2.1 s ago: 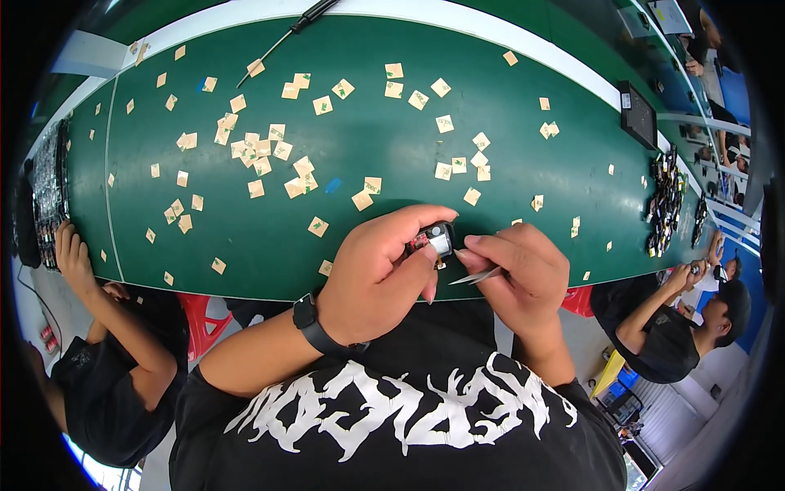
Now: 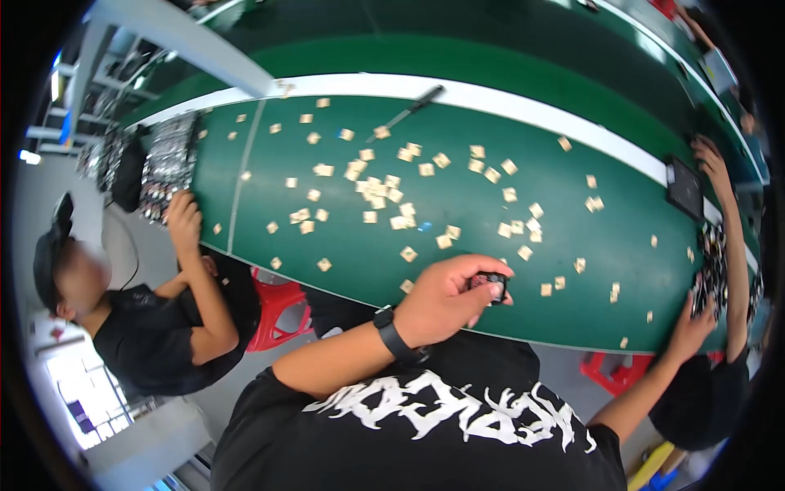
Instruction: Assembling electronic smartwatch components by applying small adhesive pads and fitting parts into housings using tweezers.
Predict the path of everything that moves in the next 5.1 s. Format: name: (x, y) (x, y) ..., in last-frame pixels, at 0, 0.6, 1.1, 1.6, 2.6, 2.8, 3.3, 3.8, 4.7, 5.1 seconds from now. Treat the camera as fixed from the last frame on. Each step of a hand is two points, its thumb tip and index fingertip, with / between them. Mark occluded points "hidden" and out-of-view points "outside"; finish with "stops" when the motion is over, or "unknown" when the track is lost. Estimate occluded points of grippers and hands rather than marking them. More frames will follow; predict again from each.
metal tweezers: hidden hidden hidden (485, 343) (423, 245) (423, 250) (424, 248) (434, 241) (426, 240) (428, 220)
black smartwatch housing with red circuit board: (488, 287) (285, 213) (239, 192) (195, 172) hidden hidden hidden hidden hidden hidden
black smartwatch housing with red circuit board: hidden hidden (676, 287) (464, 273) (398, 225) (401, 229) (397, 225) (399, 226) (395, 225) (399, 219)
left hand: (492, 290)/(506, 275) (280, 201)/(289, 201) (215, 178)/(212, 175) (415, 266)/(455, 226) (396, 236)/(407, 210) (396, 235)/(408, 210) (392, 232)/(409, 206) (391, 230)/(410, 205) (394, 229)/(411, 216) (391, 229)/(410, 208)
right hand: (693, 295)/(710, 295) (693, 293)/(702, 288) (672, 311)/(684, 300) (475, 298)/(496, 283) (424, 260)/(436, 262) (422, 260)/(435, 268) (422, 258)/(433, 260) (405, 260)/(421, 242) (407, 240)/(412, 233) (407, 226)/(412, 231)

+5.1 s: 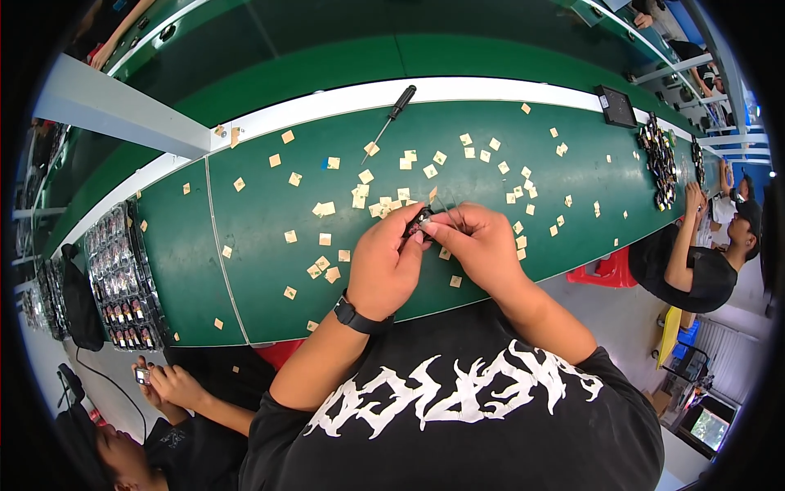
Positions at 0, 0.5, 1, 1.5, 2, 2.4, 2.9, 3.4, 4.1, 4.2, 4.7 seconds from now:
metal tweezers: (446, 214) (450, 185) (450, 238) (438, 229) (473, 215) (486, 218) (491, 215) (497, 240) (504, 285) (501, 295) (504, 310)
black smartwatch housing with red circuit board: (418, 223) (423, 230) (415, 221) (413, 217) (421, 223) (436, 237) (459, 256) (455, 258) (480, 274) (483, 278) (492, 290)
left hand: (415, 236)/(424, 209) (419, 239)/(427, 211) (413, 227)/(420, 199) (409, 226)/(413, 197) (420, 231)/(424, 204) (423, 255)/(441, 210) (426, 282)/(468, 229) (437, 275)/(461, 229) (456, 278)/(481, 248) (459, 282)/(484, 252) (473, 289)/(490, 263)
right hand: (431, 227)/(433, 229) (428, 227)/(440, 219) (435, 245)/(430, 217) (427, 242)/(422, 215) (463, 232)/(450, 219) (472, 234)/(458, 222) (478, 231)/(465, 227) (520, 256)/(538, 270) (523, 275)/(526, 272) (520, 281)/(523, 280) (522, 296)/(526, 296)

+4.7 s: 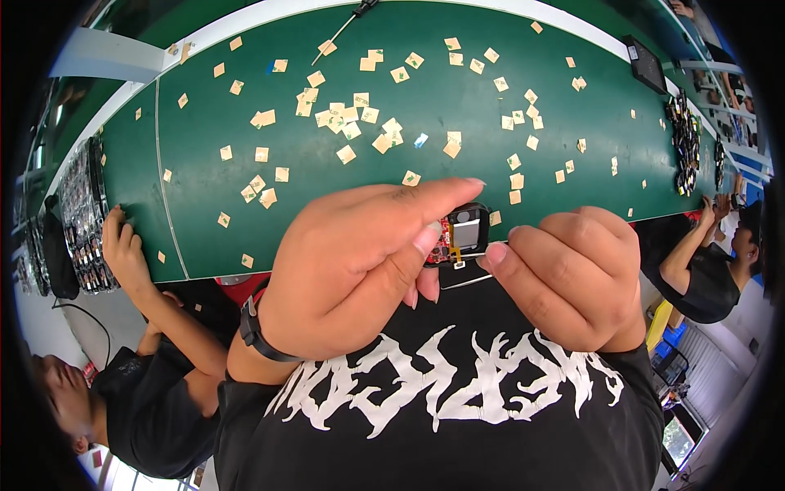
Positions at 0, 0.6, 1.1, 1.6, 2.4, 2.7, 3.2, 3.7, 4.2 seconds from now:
metal tweezers: (478, 268) (487, 273) (488, 290) (484, 287) (490, 273) (480, 279) (425, 285) (414, 287) (567, 154)
black smartwatch housing with red circuit board: (460, 233) (474, 239) (483, 260) (476, 257) (423, 248) (410, 241) (402, 263) (397, 265) (265, 203)
left hand: (427, 227)/(463, 193) (441, 231)/(473, 197) (443, 250)/(485, 218) (437, 246)/(479, 214) (406, 265)/(425, 213) (388, 258)/(417, 209) (355, 279)/(410, 227) (353, 280)/(405, 227) (258, 212)/(260, 182)
right hand: (508, 251)/(514, 253) (516, 261)/(517, 248) (519, 282)/(515, 272) (508, 279)/(515, 267) (502, 262)/(511, 252) (487, 269)/(498, 258) (460, 277)/(447, 266) (453, 276)/(444, 273) (571, 164)/(576, 156)

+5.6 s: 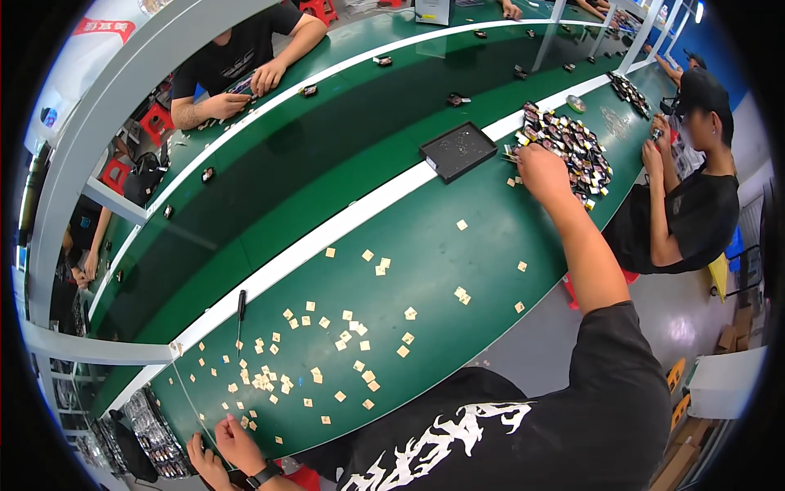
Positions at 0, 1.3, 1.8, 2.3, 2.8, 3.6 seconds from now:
left hand: (227, 417)/(234, 423) (363, 370)/(350, 346) (359, 365)/(346, 345) (351, 366)/(347, 344) (360, 371)/(349, 346) (360, 374)/(352, 348)
right hand: (522, 160)/(525, 160) (387, 373)/(385, 361) (377, 364)/(382, 362) (374, 362)/(379, 360) (357, 367)/(357, 355) (374, 370)/(375, 364)

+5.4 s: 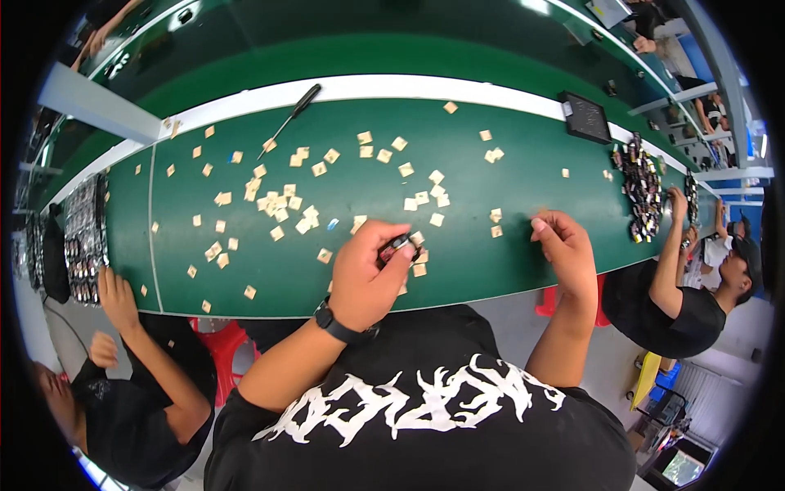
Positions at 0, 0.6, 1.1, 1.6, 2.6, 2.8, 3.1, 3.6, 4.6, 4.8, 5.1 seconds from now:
metal tweezers: hidden hidden hidden hidden (386, 282) (389, 293) (356, 280) (322, 298) (318, 326) (318, 328) (324, 330)
black smartwatch housing with red circuit board: (397, 250) (361, 257) (305, 262) (267, 272) (265, 267) (271, 263) (273, 269) (282, 286) (295, 303) (297, 305) (304, 307)
black smartwatch housing with red circuit board: hidden hidden hidden (572, 176) (346, 240) stops
left hand: (406, 252)/(404, 230) (362, 272)/(366, 219) (298, 288)/(304, 223) (258, 308)/(260, 234) (254, 275)/(267, 235) (258, 274)/(273, 232) (253, 275)/(277, 236) (257, 290)/(289, 254) (273, 301)/(301, 268) (276, 303)/(303, 269) (282, 302)/(308, 273)
right hand: (535, 223)/(531, 225) (612, 162)/(622, 156) (615, 156)/(620, 159) (572, 180)/(576, 172) (377, 294)/(382, 265) (372, 309)/(396, 282) (354, 295)/(356, 276) (355, 302)/(330, 282) (346, 323)/(316, 307) (348, 327)/(319, 311) (361, 335)/(328, 316)

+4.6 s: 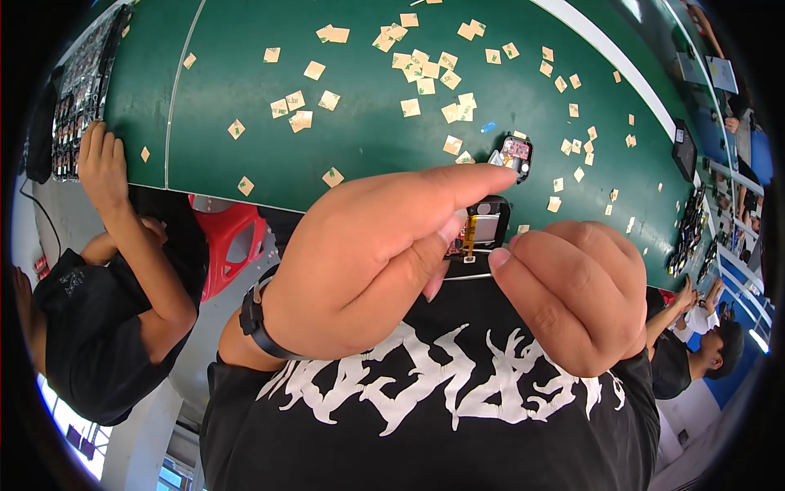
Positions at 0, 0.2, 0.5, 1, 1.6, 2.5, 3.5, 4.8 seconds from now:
metal tweezers: (481, 265) (479, 267) (471, 269) (519, 228) (539, 175) (466, 185) (522, 203) hidden
black smartwatch housing with red circuit board: (478, 228) (479, 231) (475, 234) (430, 201) (394, 184) (148, 102) hidden hidden
black smartwatch housing with red circuit board: (515, 156) (515, 156) (515, 156) (515, 156) (514, 155) (446, 168) (495, 184) (481, 166)
left hand: (448, 215)/(490, 176) (447, 219)/(494, 179) (443, 218)/(489, 186) (410, 211)/(444, 158) (341, 215)/(397, 133) (143, 120)/(120, 102) (483, 188)/(493, 155) (473, 165)/(488, 143)
right hand: (511, 268)/(512, 244) (510, 274)/(514, 250) (513, 285)/(505, 256) (538, 241)/(540, 218) (513, 196)/(532, 135) (444, 204)/(459, 140) (526, 222)/(532, 206) (536, 201)/(550, 178)

